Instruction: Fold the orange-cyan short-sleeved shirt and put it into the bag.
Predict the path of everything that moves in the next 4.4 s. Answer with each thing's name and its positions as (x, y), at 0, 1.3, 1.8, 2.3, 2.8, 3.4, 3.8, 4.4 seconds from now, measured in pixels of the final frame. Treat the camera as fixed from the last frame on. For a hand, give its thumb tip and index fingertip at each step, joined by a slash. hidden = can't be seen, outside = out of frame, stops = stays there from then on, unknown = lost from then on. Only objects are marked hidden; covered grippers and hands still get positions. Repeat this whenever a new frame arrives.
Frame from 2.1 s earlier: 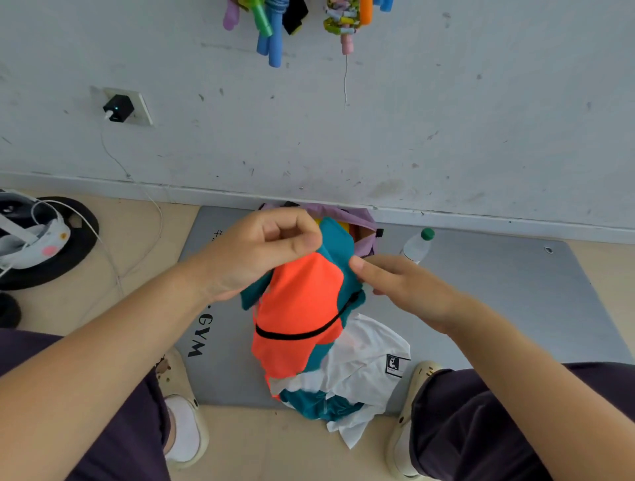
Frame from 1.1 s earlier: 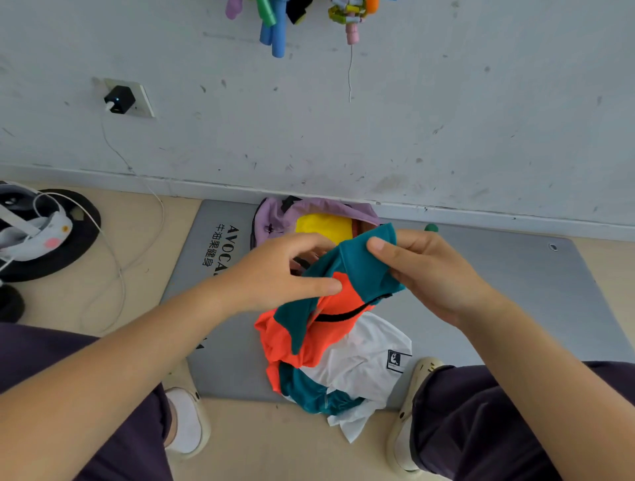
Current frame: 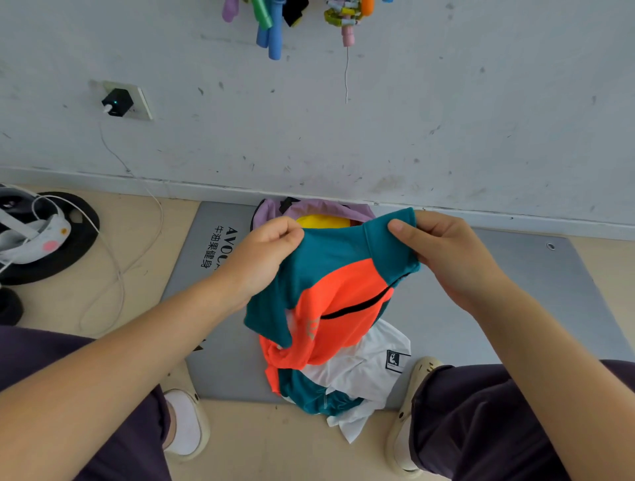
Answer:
orange and teal short-sleeved zip shirt: (327, 293) (304, 271) (330, 294) (300, 271) (309, 278) (337, 300) (335, 289) (319, 280)
left hand: (302, 233)/(304, 250) (294, 189)/(316, 186) (342, 257)/(347, 261) (293, 207)/(306, 206) (296, 227)/(295, 202) (291, 243)/(271, 256) (276, 251)/(284, 255) (263, 183)/(257, 185)
right hand: (394, 225)/(379, 223) (342, 262)/(323, 272) (377, 218)/(364, 218) (362, 263)/(358, 268) (362, 263)/(355, 273) (386, 295)/(421, 290) (404, 239)/(385, 246) (424, 190)/(423, 195)

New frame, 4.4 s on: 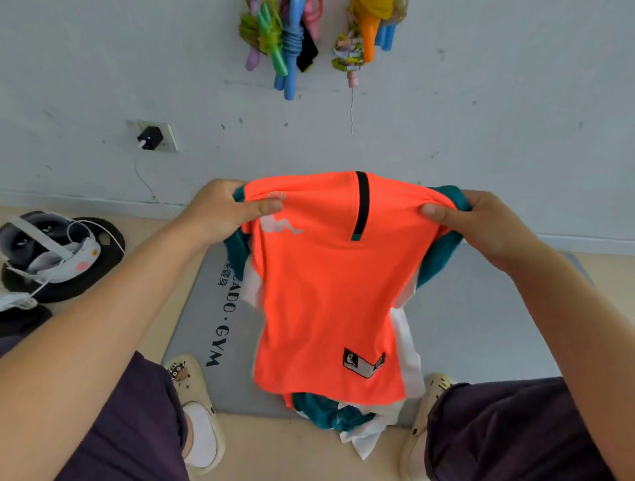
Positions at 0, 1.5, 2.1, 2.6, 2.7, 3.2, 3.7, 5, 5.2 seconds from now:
orange and teal short-sleeved zip shirt: (332, 288) (318, 367) (317, 383) (317, 383) (318, 382) (318, 373) (319, 353) (319, 369) (319, 359)
left hand: (284, 205)/(279, 207) (273, 299)/(268, 285) (259, 349)/(250, 354) (262, 334)/(261, 337) (266, 334)/(268, 340) (255, 334)/(251, 342) (242, 311)/(242, 309) (256, 347)/(255, 350) (242, 317)/(245, 318)
right hand: (421, 208)/(421, 213) (375, 294)/(383, 288) (375, 347)/(381, 362) (386, 350)/(387, 351) (384, 347)/(384, 354) (392, 342)/(387, 346) (408, 315)/(402, 316) (382, 364)/(388, 369) (407, 319)/(404, 321)

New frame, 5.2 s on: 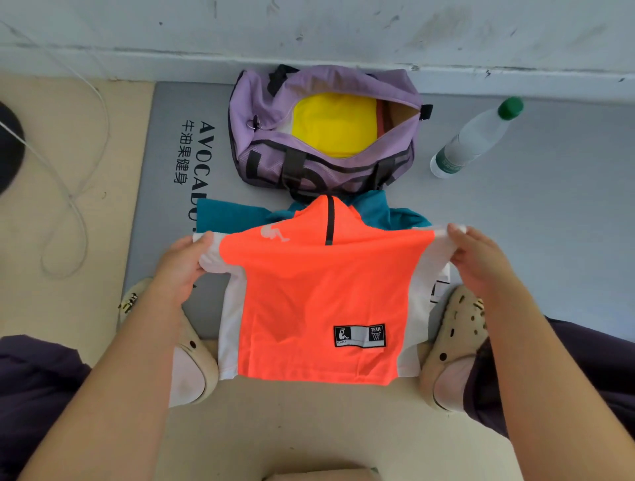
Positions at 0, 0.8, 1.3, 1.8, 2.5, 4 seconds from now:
orange and teal short-sleeved zip shirt: (322, 288) (325, 267) (332, 153) (342, 287) (328, 257) (327, 283)
left hand: (209, 235)/(215, 235) (192, 195)/(194, 183) (44, 101)/(47, 104) (60, 107)/(57, 133) (199, 242)/(204, 246) (293, 231)/(287, 232)
right hand: (448, 230)/(443, 233) (468, 199)/(463, 193) (623, 111)/outside (619, 137)/(627, 152) (454, 249)/(451, 250) (368, 240)/(378, 244)

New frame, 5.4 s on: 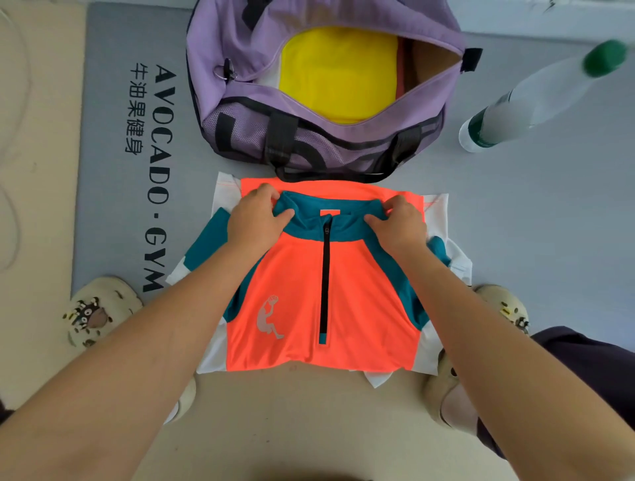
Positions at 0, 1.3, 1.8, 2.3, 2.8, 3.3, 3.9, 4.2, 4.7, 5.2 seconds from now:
left hand: (290, 209)/(277, 199) (369, 296)/(363, 245) (378, 294)/(366, 242) (411, 282)/(393, 282) (361, 300)/(365, 290) (329, 277)/(329, 278) (335, 306)/(331, 298) (341, 293)/(338, 276) (339, 287)/(341, 281) (338, 285)/(344, 284)
right hand: (369, 215)/(384, 212) (429, 275)/(442, 272) (452, 273)/(453, 261) (487, 268)/(487, 278) (424, 260)/(412, 257) (410, 245)/(408, 248) (395, 323)/(408, 328) (409, 289)/(424, 288) (406, 241)/(419, 236) (396, 232)/(402, 247)

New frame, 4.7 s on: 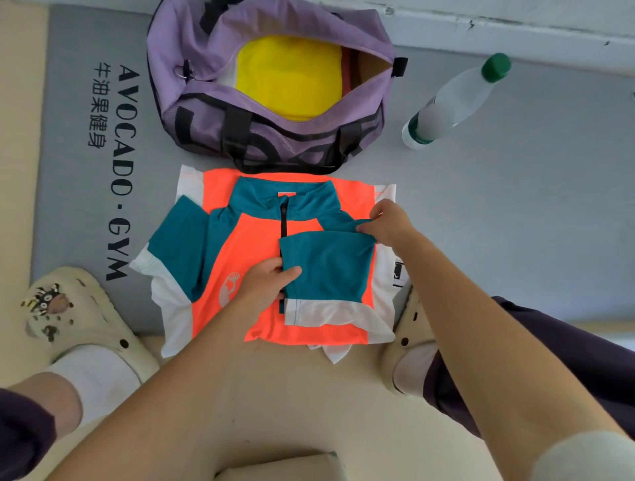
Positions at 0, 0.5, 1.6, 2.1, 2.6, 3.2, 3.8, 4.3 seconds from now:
left hand: (297, 268)/(299, 263) (296, 267)/(302, 266) (299, 278)/(301, 281) (176, 236)/(152, 231) (174, 233)/(166, 240) (220, 266)/(223, 249) (216, 233)/(216, 230) (194, 209)/(191, 200)
right hand: (358, 227)/(368, 221) (347, 217)/(355, 233) (369, 311)/(375, 312) (261, 263)/(277, 232) (275, 251)/(285, 230) (260, 232)/(255, 259) (290, 252)/(300, 265) (287, 258)/(291, 264)

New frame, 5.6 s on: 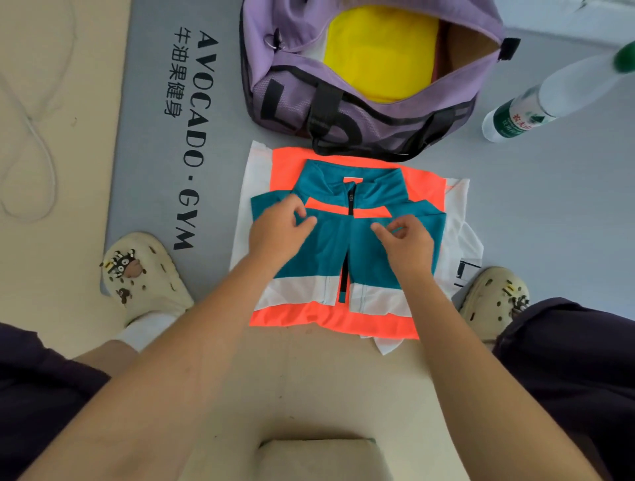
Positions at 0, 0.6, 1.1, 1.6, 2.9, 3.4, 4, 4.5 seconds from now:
orange and teal short-sleeved zip shirt: (347, 243) (343, 247) (354, 251) (342, 249) (291, 240) (286, 243) (333, 258) (360, 269)
left hand: (312, 218)/(302, 218) (403, 306)/(391, 263) (449, 282)/(433, 285) (421, 277)/(417, 286) (258, 250)/(250, 255) (250, 260)/(239, 261) (392, 241)/(394, 241) (366, 224)/(346, 218)
right hand: (375, 224)/(390, 233) (432, 280)/(455, 297) (426, 302)/(416, 301) (459, 226)/(452, 247) (348, 227)/(355, 235) (323, 252)/(334, 261) (370, 264)/(381, 272) (404, 238)/(426, 252)

